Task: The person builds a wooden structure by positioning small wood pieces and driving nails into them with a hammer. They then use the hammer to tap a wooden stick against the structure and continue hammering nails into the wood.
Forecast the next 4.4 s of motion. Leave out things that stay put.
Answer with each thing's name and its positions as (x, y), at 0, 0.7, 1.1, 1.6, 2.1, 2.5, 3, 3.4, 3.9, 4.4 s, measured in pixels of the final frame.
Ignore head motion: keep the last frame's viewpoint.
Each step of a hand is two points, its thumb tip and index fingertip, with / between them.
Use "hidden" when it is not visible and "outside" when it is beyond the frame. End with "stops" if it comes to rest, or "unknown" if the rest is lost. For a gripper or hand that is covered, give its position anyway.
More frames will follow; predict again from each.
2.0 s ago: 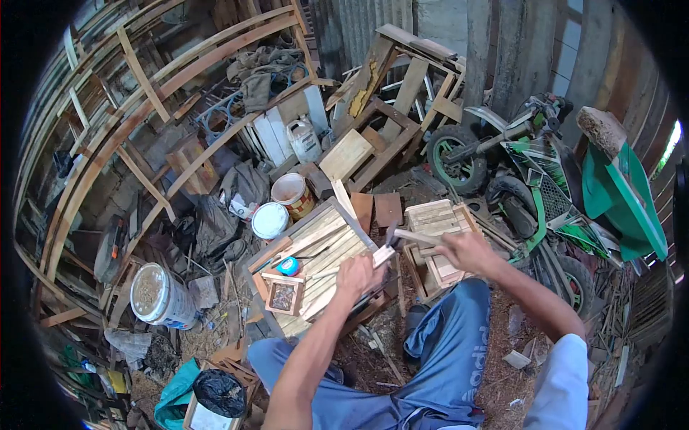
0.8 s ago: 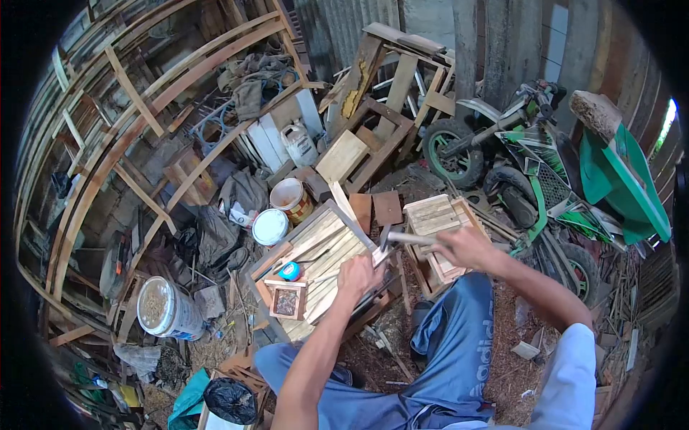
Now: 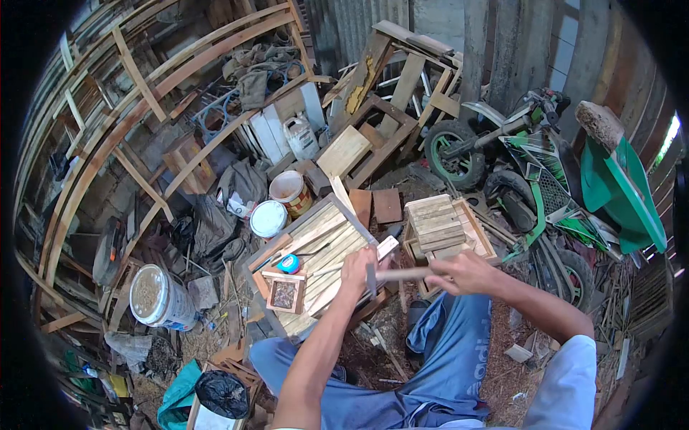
wooden-handled hammer: (418, 274) (446, 246) (432, 278) (414, 266) (413, 262) (413, 259) (412, 273) (415, 270) (416, 290) (418, 267)
pale wooden slat frame: (349, 279) (336, 267) (339, 274) stops
left hand: (385, 262)/(373, 256) (387, 250)/(370, 236) (386, 261)/(376, 247) (391, 260)/(369, 257) stops
right hand: (430, 281)/(434, 273) (455, 266)/(458, 261) (429, 289)/(431, 285) (417, 281)/(425, 279) (420, 281)/(427, 277) (415, 281)/(422, 280) (418, 291)/(423, 286) (419, 288)/(424, 283) (427, 292)/(429, 283) (433, 274)/(432, 266)

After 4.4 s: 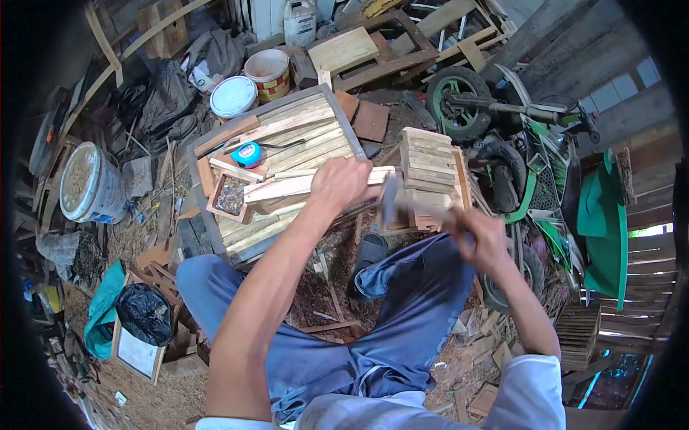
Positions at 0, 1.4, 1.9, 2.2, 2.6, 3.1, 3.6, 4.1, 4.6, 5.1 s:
wooden-handled hammer: (433, 212) (444, 229) (436, 249) (448, 253) (454, 223) (448, 202) (411, 212) (415, 226) (420, 235) (428, 237)
pale wooden slat frame: (318, 187) (305, 165) (288, 215) (300, 202) (314, 174) (312, 188) (310, 192) (315, 193) stops
left hand: (388, 188)/(358, 176) (389, 162)/(353, 149) (372, 194)/(329, 186) (382, 188)/(340, 181) (400, 184)/(362, 168) (382, 183)/(349, 172) (370, 184)/(348, 174) (378, 185)/(350, 175) (382, 188)/(351, 177) (383, 190)/(353, 179)
right hand: (447, 227)/(451, 217) (439, 253)/(427, 256) (430, 273)/(422, 266) (443, 276)/(433, 269) (450, 243)/(439, 245) (458, 223)/(457, 217) (427, 233)/(427, 224) (431, 234)/(432, 228) (435, 241)/(436, 227) (438, 251)/(439, 231)

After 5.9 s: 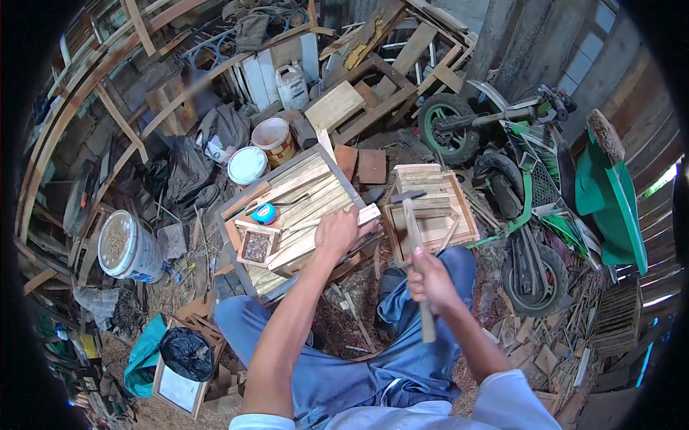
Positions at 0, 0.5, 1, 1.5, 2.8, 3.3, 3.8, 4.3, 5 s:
wooden-handled hammer: (417, 249) (387, 257) (398, 252) (414, 229) (419, 232) (404, 233) (412, 227) (408, 228) (411, 238)
right hand: (418, 247)/(409, 262) (388, 256)/(378, 270) (399, 248)/(390, 264) (414, 243)/(423, 248) (419, 249)/(426, 257) (405, 244)/(414, 246) (407, 249)/(414, 249) (410, 245)/(417, 246) (425, 246)/(433, 240)

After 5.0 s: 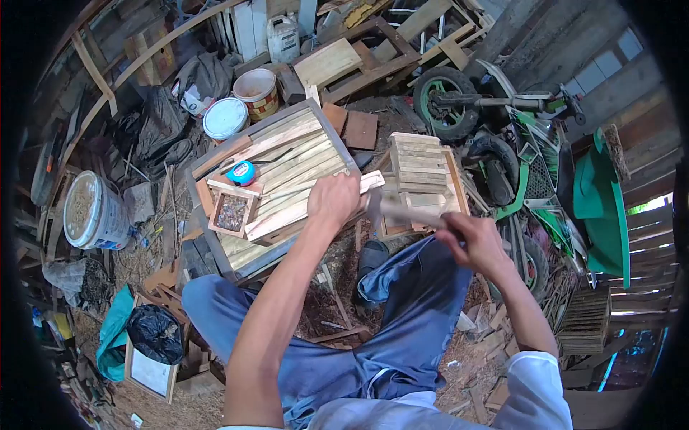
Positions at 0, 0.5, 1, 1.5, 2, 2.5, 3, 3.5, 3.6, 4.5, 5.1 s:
wooden-handled hammer: (423, 219) (434, 190) (427, 181) (421, 231) (430, 212) (420, 219) (376, 227) (380, 230) (398, 228) (387, 230) (391, 224)
right hand: (439, 231)/(447, 225) (447, 205)/(455, 200) (446, 194)/(456, 191) (437, 224)/(444, 214) (443, 218)/(452, 209) (428, 226)/(410, 244) (379, 231)/(362, 247) (385, 229)/(366, 245) (398, 229)/(376, 242) (393, 230)/(375, 246) (384, 231)/(385, 231)

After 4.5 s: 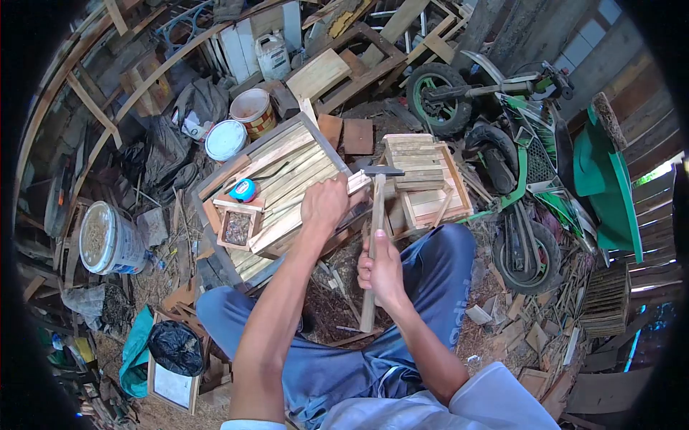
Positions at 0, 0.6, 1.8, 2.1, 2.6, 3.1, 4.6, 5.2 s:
wooden-handled hammer: (377, 229) (382, 224) (409, 202) (407, 196) (410, 188) (404, 201) (419, 181) (413, 182)
right hand: (382, 229)/(367, 246) (375, 231)/(377, 231) (402, 208)/(407, 224) (410, 208)/(422, 213) (416, 209)/(427, 214) (413, 215)/(425, 216) (413, 199)/(425, 204) (414, 205)/(424, 208)

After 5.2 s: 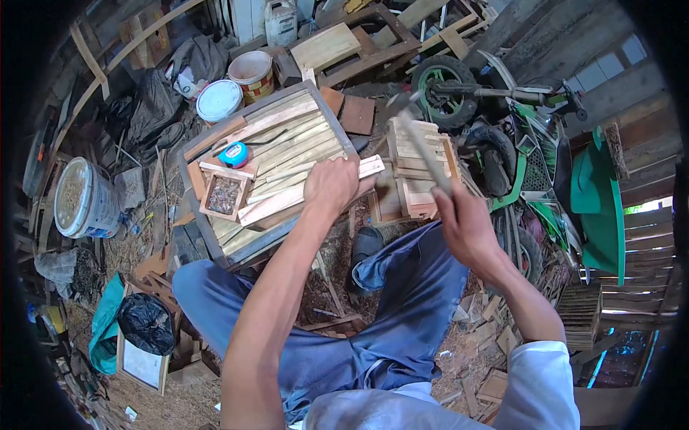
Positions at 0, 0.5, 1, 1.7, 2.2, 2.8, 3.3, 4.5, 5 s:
wooden-handled hammer: (436, 170) (418, 195) (439, 169) (451, 181) (437, 186) (418, 192) (428, 181) (416, 198) (433, 189)
right hand: (436, 194)/(442, 199) (425, 211)/(433, 211) (441, 193)/(449, 200) (455, 205)/(460, 214) (441, 209)/(448, 217) (426, 208)/(435, 215) (431, 203)/(438, 206) (422, 220)/(430, 222) (435, 211)/(443, 221)

